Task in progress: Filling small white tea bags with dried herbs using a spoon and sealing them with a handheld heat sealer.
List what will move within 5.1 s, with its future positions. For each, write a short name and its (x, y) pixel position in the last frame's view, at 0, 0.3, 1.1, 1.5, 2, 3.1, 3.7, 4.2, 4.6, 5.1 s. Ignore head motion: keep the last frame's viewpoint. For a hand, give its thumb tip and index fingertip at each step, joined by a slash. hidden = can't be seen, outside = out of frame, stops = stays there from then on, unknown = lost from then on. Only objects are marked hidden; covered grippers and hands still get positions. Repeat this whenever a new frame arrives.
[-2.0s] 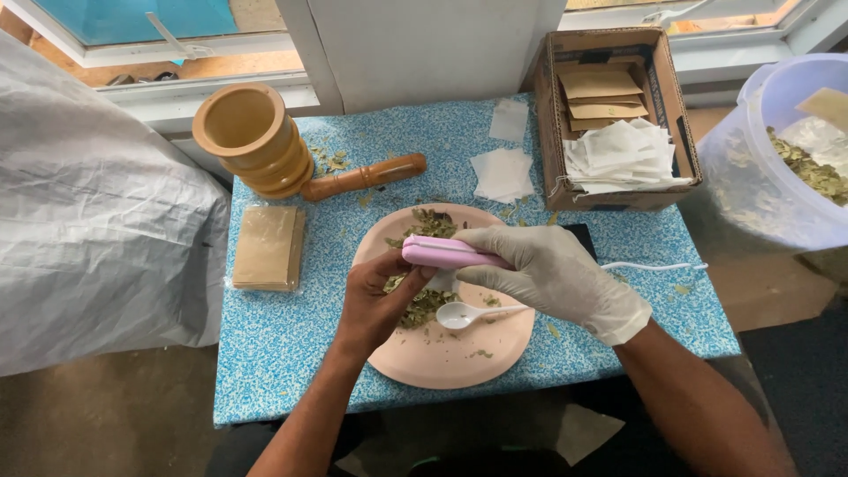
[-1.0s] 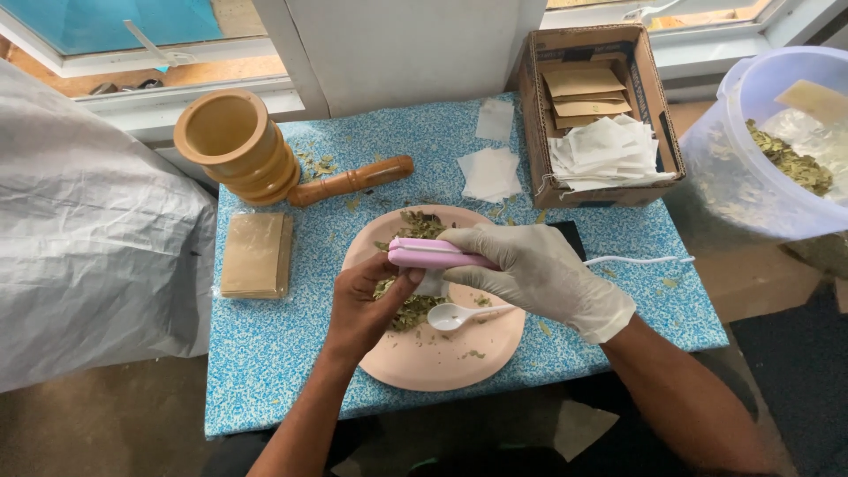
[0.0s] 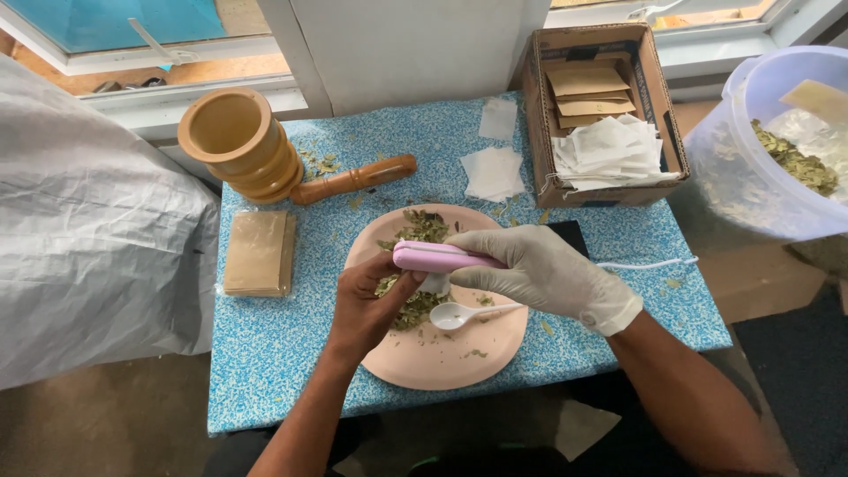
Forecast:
pink handheld heat sealer: (462, 260) (463, 260) (461, 258) (462, 258) (539, 229) (654, 254) (642, 260) stops
small white tea bag: (433, 282) (434, 281) (434, 280) (433, 280) (420, 255) (412, 251) (441, 275) (449, 285) (435, 275) (454, 278)
left hand: (428, 270)/(428, 265) (426, 272)/(425, 262) (424, 271)/(424, 262) (424, 269)/(425, 264) (413, 263)/(417, 253) (405, 262)/(408, 246) (427, 287)/(432, 277) (433, 296)/(433, 289) (428, 287)/(434, 277) (433, 280)/(436, 266)
right hand: (448, 280)/(435, 245) (449, 279)/(436, 245) (449, 280)/(438, 247) (448, 283)/(438, 240) (514, 247)/(506, 206) (633, 267)/(660, 253) (612, 257)/(602, 219) (421, 305)/(382, 246) (435, 289)/(403, 228) (456, 270)/(434, 249)

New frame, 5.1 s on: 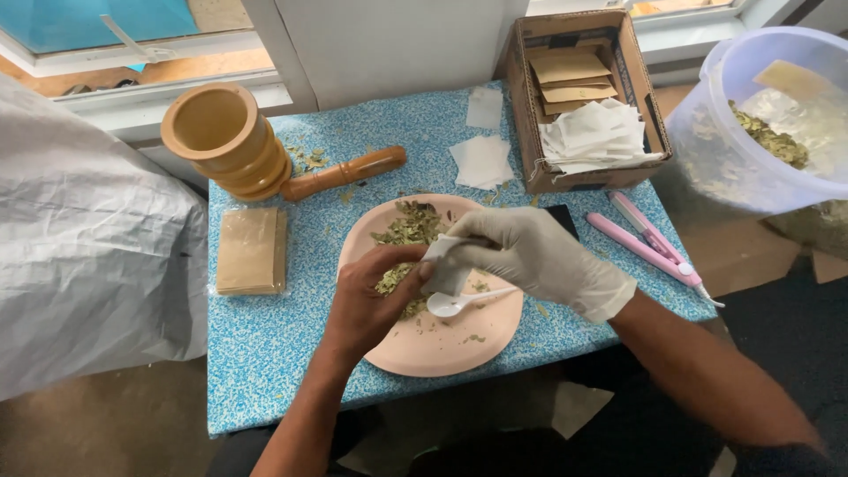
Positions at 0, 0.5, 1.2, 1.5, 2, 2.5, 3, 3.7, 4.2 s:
small white tea bag: (449, 265) (630, 78) hidden hidden hidden hidden hidden hidden hidden
small white tea bag: hidden hidden hidden hidden (477, 154) (476, 143) (426, 268) (421, 264) (417, 265)
left hand: (429, 268)/(431, 254) (401, 251)/(408, 234) (393, 249)/(397, 235) (382, 241)/(390, 232) (380, 241)/(386, 234) (383, 243)/(389, 234) (422, 276)/(412, 238) (407, 253)/(410, 244) (412, 255)/(413, 245)
right hand: (451, 257)/(429, 237) (650, 69)/(640, 59) (535, 132)/(539, 134) (479, 180)/(468, 162) (476, 176)/(485, 174) (483, 136)/(480, 128) (418, 258)/(428, 255) (449, 229)/(436, 220) (434, 256)/(424, 246)

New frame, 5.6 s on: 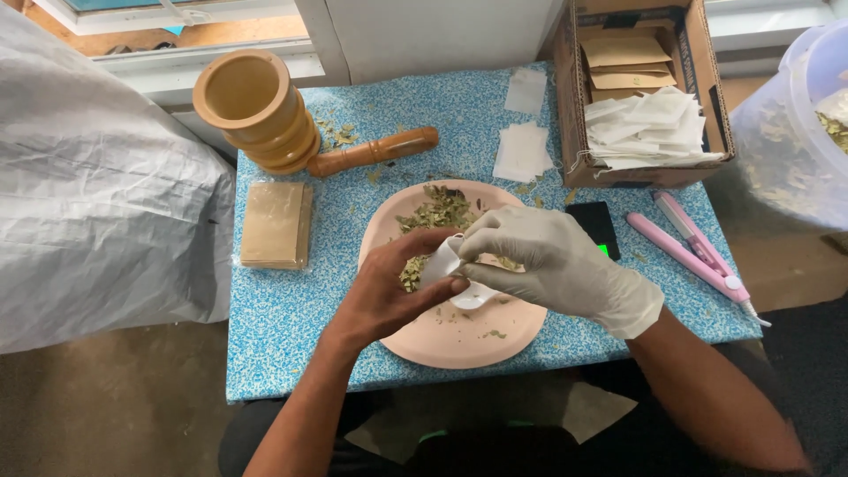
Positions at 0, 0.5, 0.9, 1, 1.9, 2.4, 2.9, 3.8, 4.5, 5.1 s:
small white tea bag: (443, 264) (445, 262) (443, 260) (442, 259) (365, 245) (354, 253) (352, 258) (386, 276) (417, 275) (421, 274)
white plastic spoon: (480, 295) (480, 295) (480, 295) (480, 295) (482, 292) (442, 332) (496, 218) (477, 247) (499, 242) (489, 259)
left hand: (467, 289)/(460, 229) (459, 287)/(457, 234) (456, 287)/(448, 230) (457, 287)/(451, 223) (371, 268)/(372, 214) (363, 277)/(363, 221) (361, 283)/(361, 228) (390, 300)/(402, 248) (421, 297)/(428, 246) (430, 295)/(432, 246)
right hand: (465, 265)/(458, 265) (468, 261)/(461, 265) (468, 261)/(456, 263) (468, 265)/(452, 263) (512, 285)/(513, 287) (473, 329)/(464, 324) (525, 220)/(519, 202) (496, 245)/(497, 238) (527, 238)/(514, 228) (524, 252)/(510, 236)

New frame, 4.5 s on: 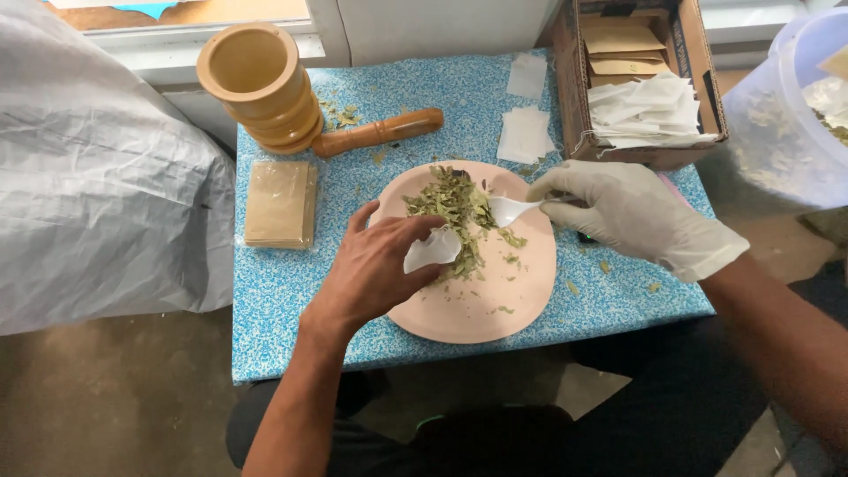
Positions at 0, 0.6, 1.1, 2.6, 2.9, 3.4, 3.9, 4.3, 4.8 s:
small white tea bag: (432, 249) (437, 247) (439, 253) (425, 227) (425, 230) (430, 233) (440, 240) (441, 237) (419, 222)
white plastic spoon: (522, 208) (513, 224) (495, 229) (496, 235) (488, 224) (512, 208) (500, 210) (473, 204) (513, 171)
left hand: (437, 270)/(443, 221) (446, 268)/(448, 219) (455, 272)/(456, 217) (430, 254)/(428, 198) (432, 257)/(430, 200) (434, 260)/(432, 207) (451, 265)/(447, 212) (449, 258)/(441, 217) (433, 246)/(419, 200)
right hand: (543, 209)/(529, 200) (540, 223)/(525, 208) (509, 223)/(505, 219) (513, 230)/(507, 226) (500, 225)/(499, 220) (529, 205)/(516, 204) (519, 205)/(516, 206) (486, 201)/(516, 197) (564, 152)/(561, 163)

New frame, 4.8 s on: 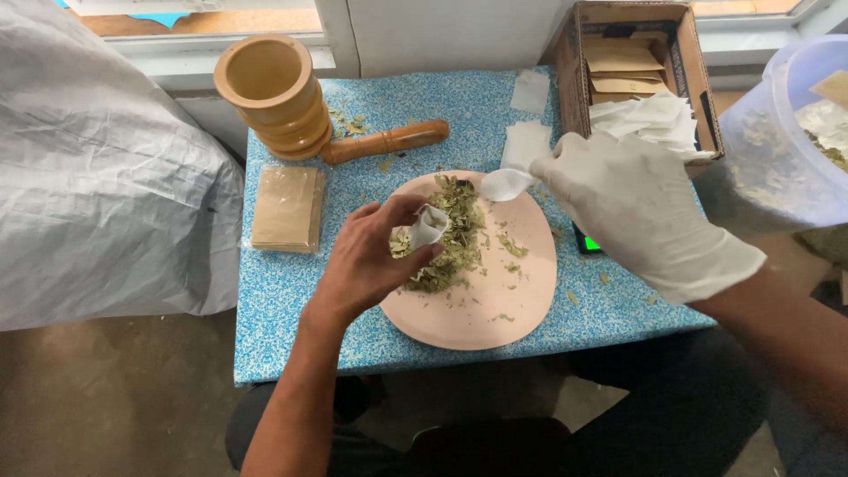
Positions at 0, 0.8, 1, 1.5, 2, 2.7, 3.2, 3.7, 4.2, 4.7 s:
small white tea bag: (427, 228) (424, 228) (431, 233) (440, 242) (443, 242) (409, 211) (415, 214) (420, 221) (425, 226) (434, 233)
white plastic spoon: (518, 182) (495, 219) (511, 210) (512, 210) (480, 213) (520, 262) (490, 241) (502, 232) (506, 220) (512, 216)
left hand: (439, 251)/(427, 207) (433, 254)/(424, 202) (441, 260)/(431, 208) (452, 265)/(446, 214) (450, 266)/(448, 222) (420, 238)/(405, 187) (424, 240)/(413, 188) (431, 246)/(424, 194) (434, 254)/(427, 202) (443, 260)/(437, 209)
right hand: (568, 164)/(565, 175) (504, 221)/(502, 215) (526, 212)/(523, 206) (537, 208)/(531, 200) (543, 170)/(540, 202) (538, 244)/(537, 250) (499, 242)/(500, 235) (522, 229)/(514, 224) (524, 216)/(529, 218) (528, 217)/(518, 209)

